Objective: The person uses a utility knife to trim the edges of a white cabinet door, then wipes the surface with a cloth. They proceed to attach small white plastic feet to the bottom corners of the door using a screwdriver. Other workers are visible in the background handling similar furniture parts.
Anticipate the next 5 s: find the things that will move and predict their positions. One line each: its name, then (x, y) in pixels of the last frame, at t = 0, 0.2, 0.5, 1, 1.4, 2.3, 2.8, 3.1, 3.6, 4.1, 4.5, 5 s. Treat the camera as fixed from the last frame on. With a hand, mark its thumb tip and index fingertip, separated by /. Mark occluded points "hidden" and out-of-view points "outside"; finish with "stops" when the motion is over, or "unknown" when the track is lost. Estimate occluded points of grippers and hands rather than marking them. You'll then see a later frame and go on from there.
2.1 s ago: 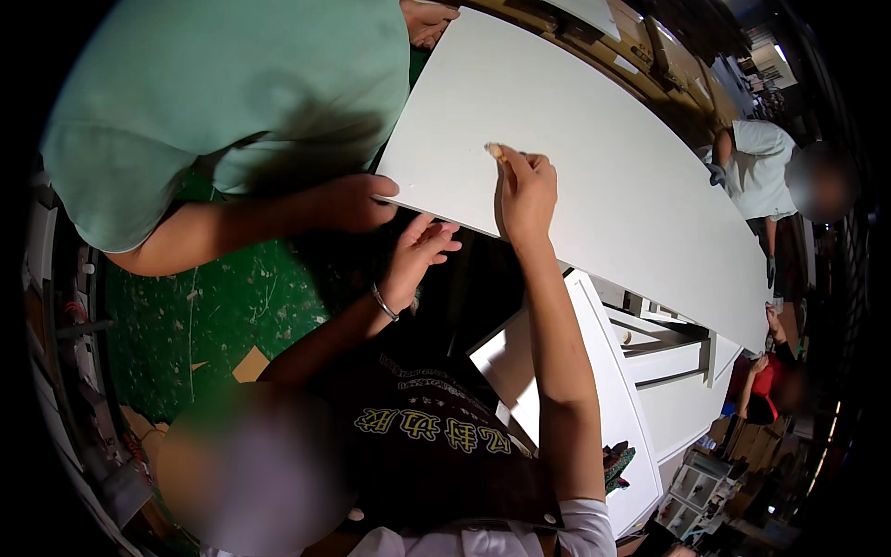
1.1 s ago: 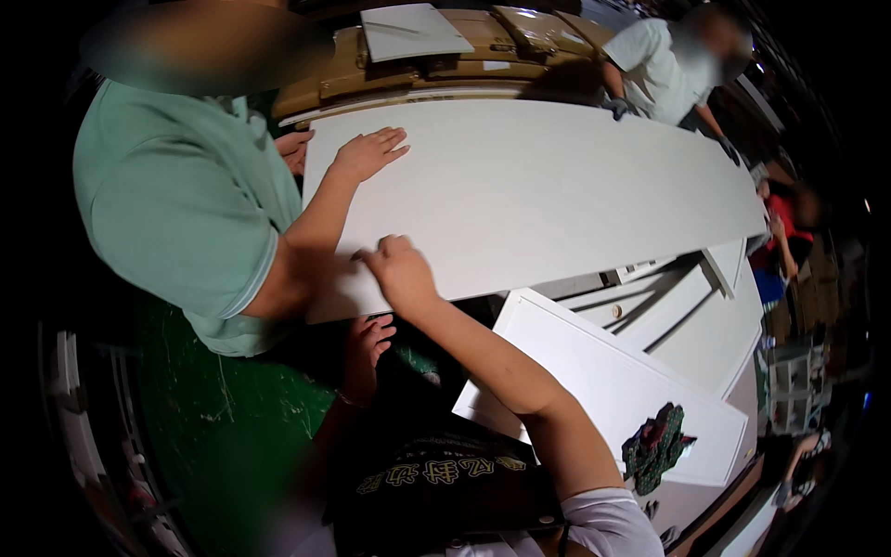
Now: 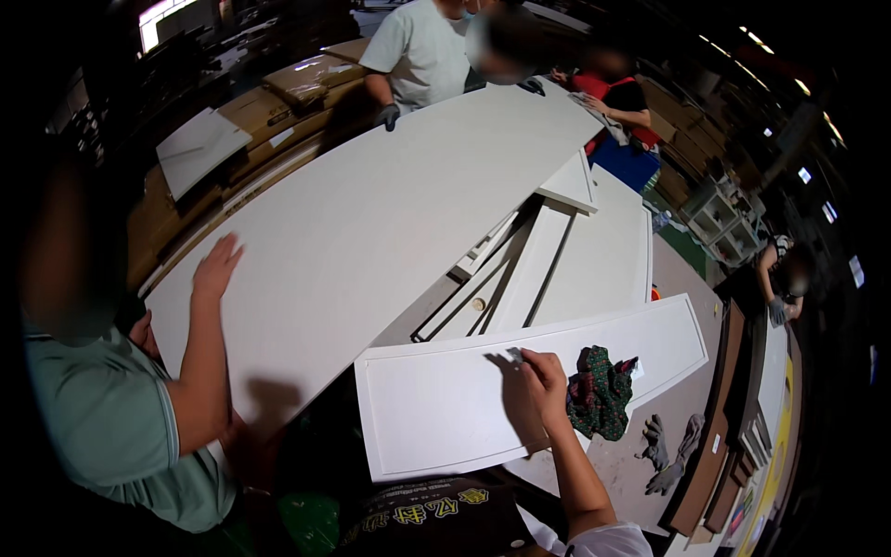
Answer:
small utility knife: (517, 356) (541, 362) (550, 368) (549, 364) (545, 370) hidden hidden hidden hidden (553, 435) (511, 450) hidden
white framed cabinet door: (522, 390) (522, 390) (522, 390) (522, 390) (522, 390) (560, 385) (552, 393) (546, 398) (571, 387) (582, 377) (560, 371) (550, 372)
dark green patterned cloth: (600, 393) (600, 393) (600, 393) (600, 393) (600, 393) (518, 365) (539, 484) (554, 408) (614, 415) (571, 422) (545, 433) (590, 398)
left hand: (289, 438)/(246, 401) (275, 439)/(230, 408) (266, 444)/(228, 422) (293, 380)/(279, 351) (310, 401)/(299, 373) (426, 442)/(439, 432) (450, 473)/(452, 438) (455, 475)/(458, 436) (454, 479)/(452, 443) (430, 383)/(416, 361) (376, 375)/(379, 367) (348, 371)/(359, 368)
right hand: (524, 365)/(523, 352) (548, 375)/(548, 362) (557, 379)/(558, 366) (559, 377)/(560, 364) (558, 382)/(558, 368) (523, 375)/(535, 355) (561, 474)/(545, 469) (569, 409)/(566, 392) (610, 428)/(605, 421) (557, 444)/(565, 420) (520, 453)/(526, 429) (584, 406)/(591, 389)

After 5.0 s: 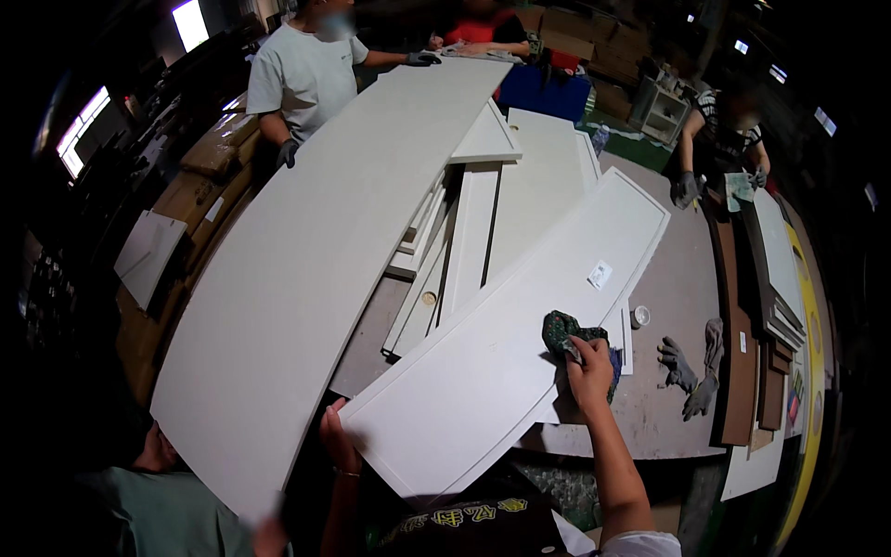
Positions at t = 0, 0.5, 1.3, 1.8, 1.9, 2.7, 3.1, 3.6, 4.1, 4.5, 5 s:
small utility knife: hidden hidden (630, 329) (550, 480) (552, 484) (602, 476) (575, 521) (573, 517) (554, 515) (538, 513) (518, 510)
white framed cabinet door: (515, 341) (509, 359) (491, 358) (535, 375) (536, 370) (554, 382) (546, 401) (540, 407) (542, 420) (537, 420) (536, 428)
dark green patterned cloth: (578, 348) (603, 369) (617, 392) stops
left hand: (328, 408)/(340, 400) (324, 421)/(331, 408) (359, 434)/(340, 406) (421, 484)/(392, 450) (429, 496)/(401, 465) (464, 503)/(465, 481) (468, 456)/(473, 450) (472, 456)/(476, 451) (472, 452)/(477, 466) (468, 454)/(474, 463) (474, 458)/(473, 472)
right hand: (572, 360)/(572, 340) (610, 368)/(614, 356) (627, 345)/(632, 332) (536, 477)/(545, 462) (539, 482)/(544, 472) (592, 480)/(597, 467) (568, 529)/(581, 517) (557, 528)/(570, 511) (521, 525)/(528, 507) (500, 524)/(506, 504) (496, 520)/(503, 501)

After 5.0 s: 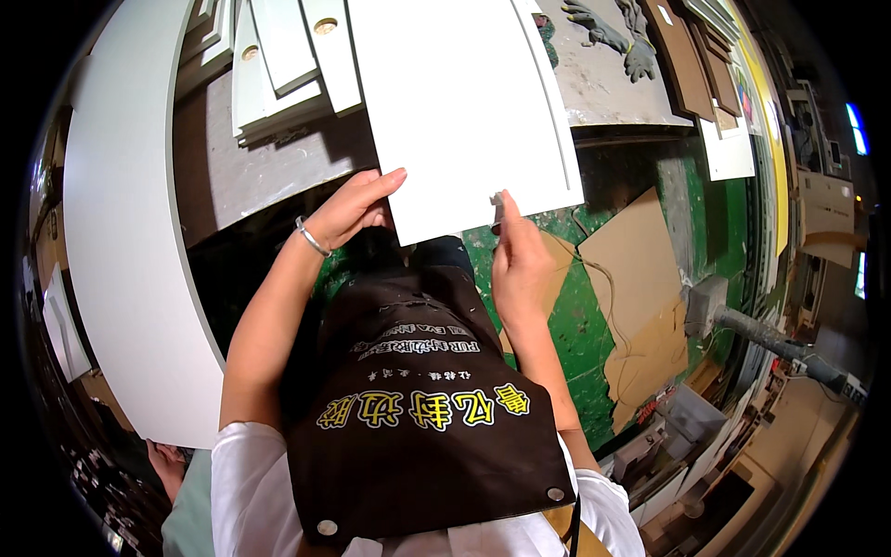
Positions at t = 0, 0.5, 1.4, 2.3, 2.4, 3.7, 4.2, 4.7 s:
small utility knife: (497, 212) (429, 218) (580, 215) (589, 180) (592, 179) (621, 72) (605, 67) (607, 66)
white framed cabinet door: (459, 97) (455, 97) (453, 91) (389, 20) (387, 19) (389, 4) stops
left hand: (400, 169)/(414, 193) (399, 171)/(410, 193) (431, 240)/(449, 235) (486, 139)/(461, 90) (496, 141)/(472, 91) (624, 57)/(617, 58) (618, 52)/(610, 45) (596, 49)/(592, 53)
right hand: (478, 241)/(471, 207) (458, 247)/(447, 206) (574, 203)/(566, 205) (593, 176)/(575, 163) (596, 173)/(577, 160) (626, 75)/(625, 94) (611, 73)/(603, 84) (615, 74)/(597, 78)

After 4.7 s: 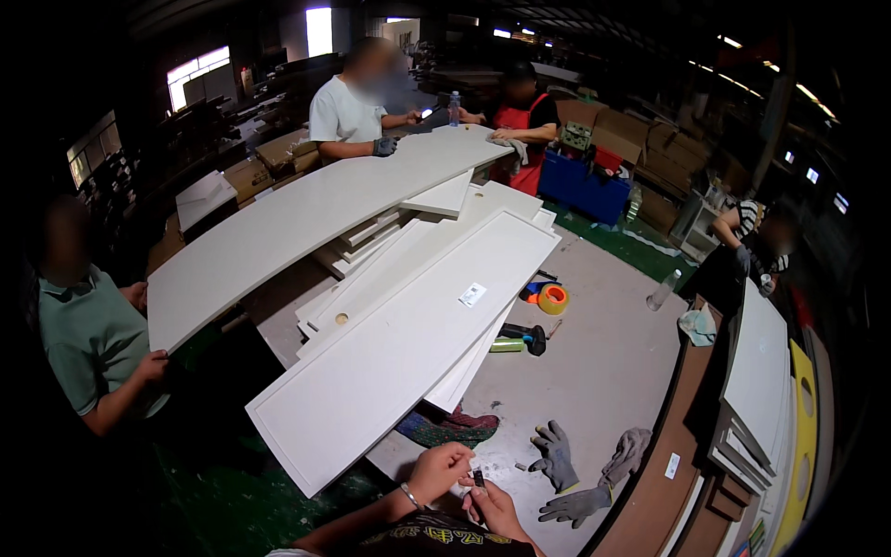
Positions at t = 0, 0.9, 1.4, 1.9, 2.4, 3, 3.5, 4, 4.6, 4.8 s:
small utility knife: (479, 480) (479, 481) (476, 486) (528, 491) (562, 493) (551, 473) (519, 474) (344, 509) (321, 524) (303, 519)
white framed cabinet door: (418, 337) (418, 337) (418, 337) (418, 337) (408, 355) (392, 364) (401, 346) (330, 403) stops
left hand: (471, 460)/(471, 462) (475, 465)/(477, 468) (474, 471)/(480, 474) (400, 432)/(386, 413) (298, 469)/(311, 470) (292, 484)/(300, 477) (297, 478)/(287, 468) (306, 506)/(311, 502) (290, 500)/(292, 493) (288, 502)/(291, 495)
right hand: (475, 488)/(462, 483) (475, 490)/(461, 484) (473, 490)/(459, 486) (544, 478)/(547, 470) (554, 494)/(562, 488) (552, 479)/(557, 476) (505, 477)/(510, 476) (323, 510)/(327, 505) (317, 540)/(325, 524) (304, 539)/(307, 522)

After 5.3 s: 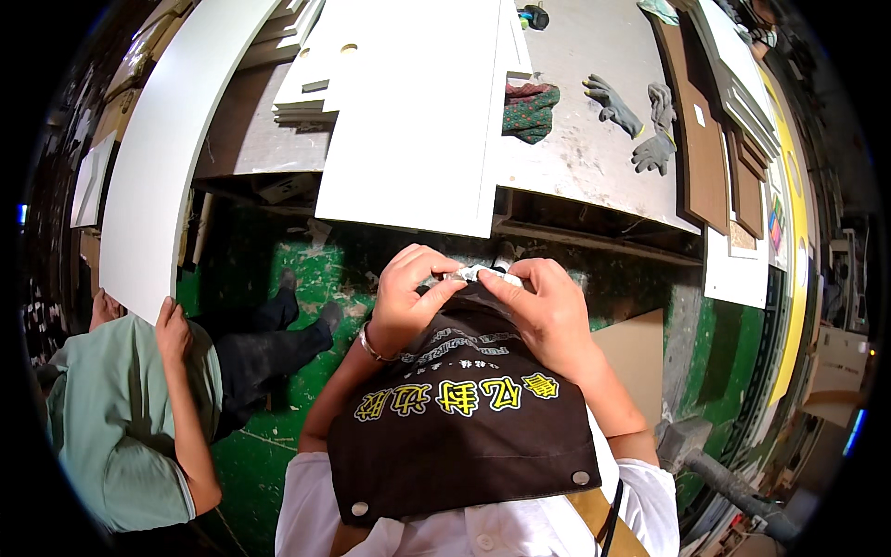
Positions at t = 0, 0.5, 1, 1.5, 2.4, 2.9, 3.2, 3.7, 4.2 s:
small utility knife: (498, 276) (508, 232) (495, 232) (518, 212) (521, 219) (493, 210) (486, 205) stops
small white piece: (465, 274) (426, 244) (422, 230) (421, 224) (483, 251) (505, 255) (458, 254) (453, 239) (453, 237)
left hand: (458, 284)/(456, 273) (421, 256)/(422, 246) (413, 237)/(419, 229) (416, 233)/(420, 225) (482, 262)/(476, 253) (503, 265)/(500, 260) (459, 265)/(456, 252) (454, 249)/(453, 238) (454, 249)/(453, 236)
right hand: (509, 300)/(487, 275) (527, 251)/(516, 230) (520, 246)/(503, 228) (529, 204)/(508, 202) (538, 219)/(514, 215) (529, 209)/(501, 206) (510, 200)/(487, 202) (501, 199)/(480, 209) (499, 205)/(481, 210)

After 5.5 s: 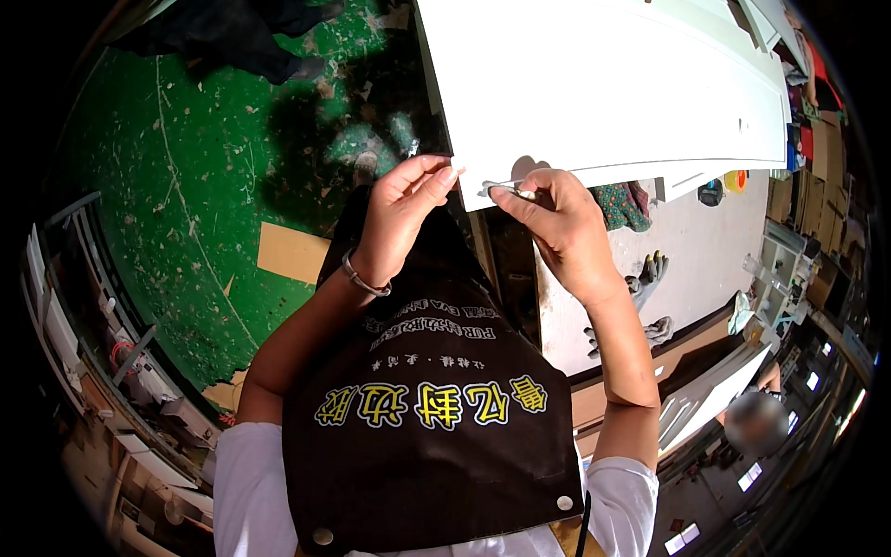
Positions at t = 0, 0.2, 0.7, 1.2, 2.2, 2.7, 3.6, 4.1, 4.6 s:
small utility knife: (503, 188) (504, 188) (497, 195) (522, 208) (510, 198) (502, 200) (496, 203) (493, 223) (497, 222)
small white piece: (457, 163) (456, 163) (457, 164) (442, 184) (438, 190) (454, 176) (457, 175) (450, 219) (449, 263)
left hand: (445, 172)/(459, 163) (445, 171)/(458, 163) (444, 172)/(458, 163) (437, 196)/(439, 184) (427, 194)/(445, 188) (441, 182)/(454, 176) (446, 183)/(458, 175) (440, 227)/(443, 220) (439, 247)/(444, 261)
right hand: (516, 213)/(510, 196) (519, 214)/(506, 196) (517, 221)/(504, 199) (538, 235)/(523, 216) (522, 222)/(507, 201) (508, 221)/(507, 201) (507, 225)/(502, 204) (516, 249)/(498, 229) (506, 252)/(517, 230)

